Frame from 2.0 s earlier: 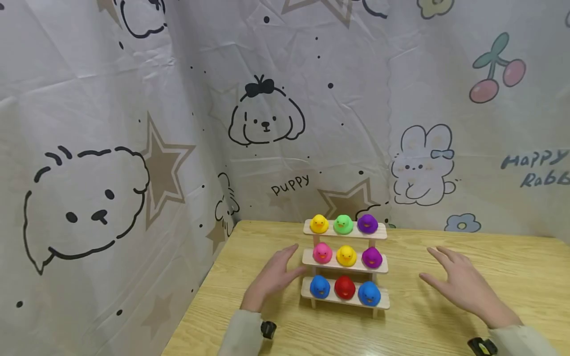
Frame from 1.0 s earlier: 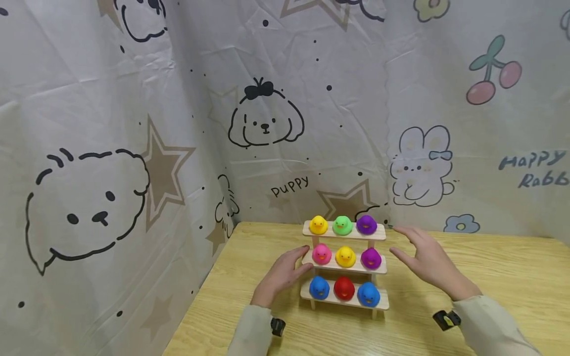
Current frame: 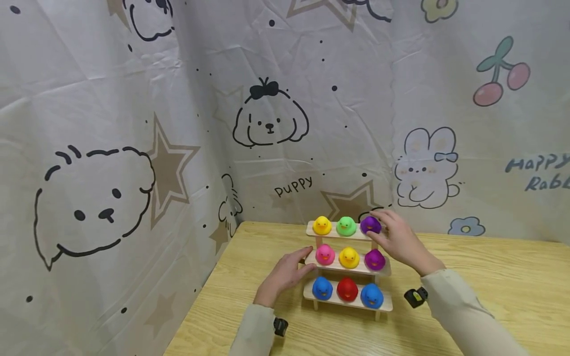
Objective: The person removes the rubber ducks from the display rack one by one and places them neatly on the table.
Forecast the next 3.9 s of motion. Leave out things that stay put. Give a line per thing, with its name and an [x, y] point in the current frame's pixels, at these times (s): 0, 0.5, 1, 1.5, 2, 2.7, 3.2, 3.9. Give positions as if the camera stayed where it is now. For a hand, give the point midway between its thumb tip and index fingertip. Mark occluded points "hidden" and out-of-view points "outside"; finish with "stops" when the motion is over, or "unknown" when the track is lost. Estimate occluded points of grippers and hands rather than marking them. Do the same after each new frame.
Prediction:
dark purple rubber duck: [371, 226] [371, 226] [383, 223] [407, 226] [419, 239] [422, 255] [420, 261] [420, 264]
right hand: [366, 222] [365, 222] [378, 219] [400, 222] [413, 235] [415, 251] [413, 259] [414, 261]

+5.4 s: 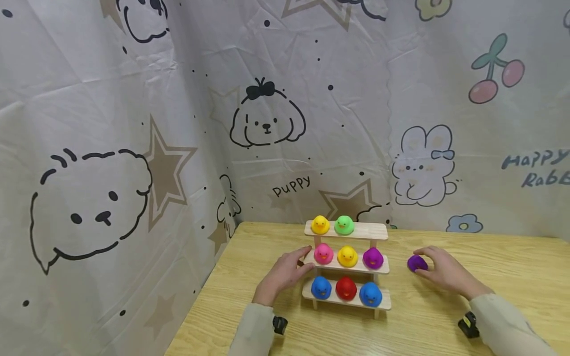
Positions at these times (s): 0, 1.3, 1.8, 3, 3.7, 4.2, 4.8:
magenta rubber duck: [373, 259] [373, 259] [373, 259] [376, 259] [396, 257] [413, 257] [429, 256]
right hand: [409, 261] [379, 257] [371, 257] [369, 258] [390, 257] [406, 257] [422, 255]

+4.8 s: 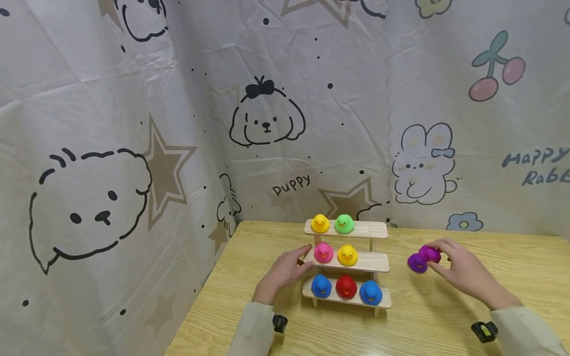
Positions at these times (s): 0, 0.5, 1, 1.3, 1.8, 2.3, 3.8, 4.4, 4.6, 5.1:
magenta rubber duck: [429, 254] [437, 256] [445, 261] [446, 263] stops
right hand: [422, 254] [430, 255] [437, 259] [440, 260] [439, 262] [440, 263] [439, 264] [417, 274] [409, 277] [392, 281]

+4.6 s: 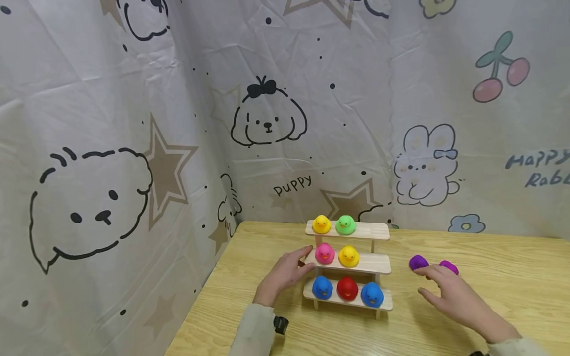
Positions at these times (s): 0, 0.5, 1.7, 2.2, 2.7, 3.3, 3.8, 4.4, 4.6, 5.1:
blue rubber duck: [372, 295] [372, 295] [372, 293] [372, 294] [381, 294] [403, 289] [424, 277] [445, 273] [450, 271] [461, 269]
right hand: [411, 279] [394, 283] [367, 292] [365, 294] [375, 292] [397, 287] [417, 277] [435, 271] [441, 270] [453, 267]

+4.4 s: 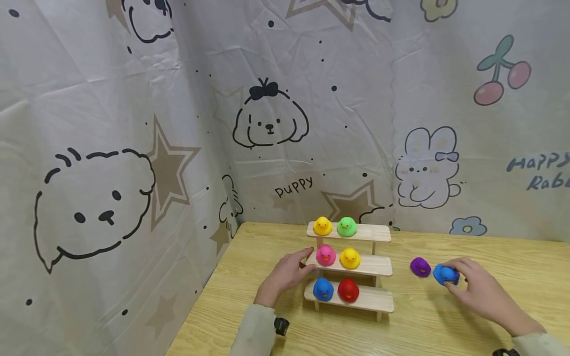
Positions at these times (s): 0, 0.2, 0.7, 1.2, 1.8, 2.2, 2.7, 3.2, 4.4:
blue rubber duck: [446, 275] [451, 273] [463, 271] [472, 270] [477, 275] stops
right hand: [437, 273] [442, 272] [454, 269] [464, 267] [468, 270] [472, 272] [471, 271] [469, 269] [423, 249]

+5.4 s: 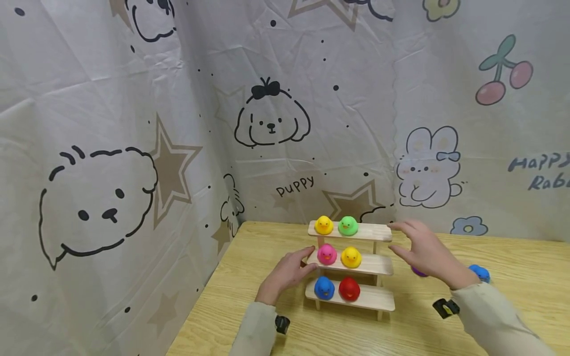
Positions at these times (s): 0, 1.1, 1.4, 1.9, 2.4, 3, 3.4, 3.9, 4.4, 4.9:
green rubber duck: [347, 226] [347, 226] [347, 226] [348, 226] [354, 228] [373, 235] [394, 241] [420, 250] [432, 264] [435, 278]
right hand: [385, 235] [349, 223] [344, 223] [342, 226] [347, 228] [367, 234] [388, 239] [413, 250] [424, 262] [426, 275]

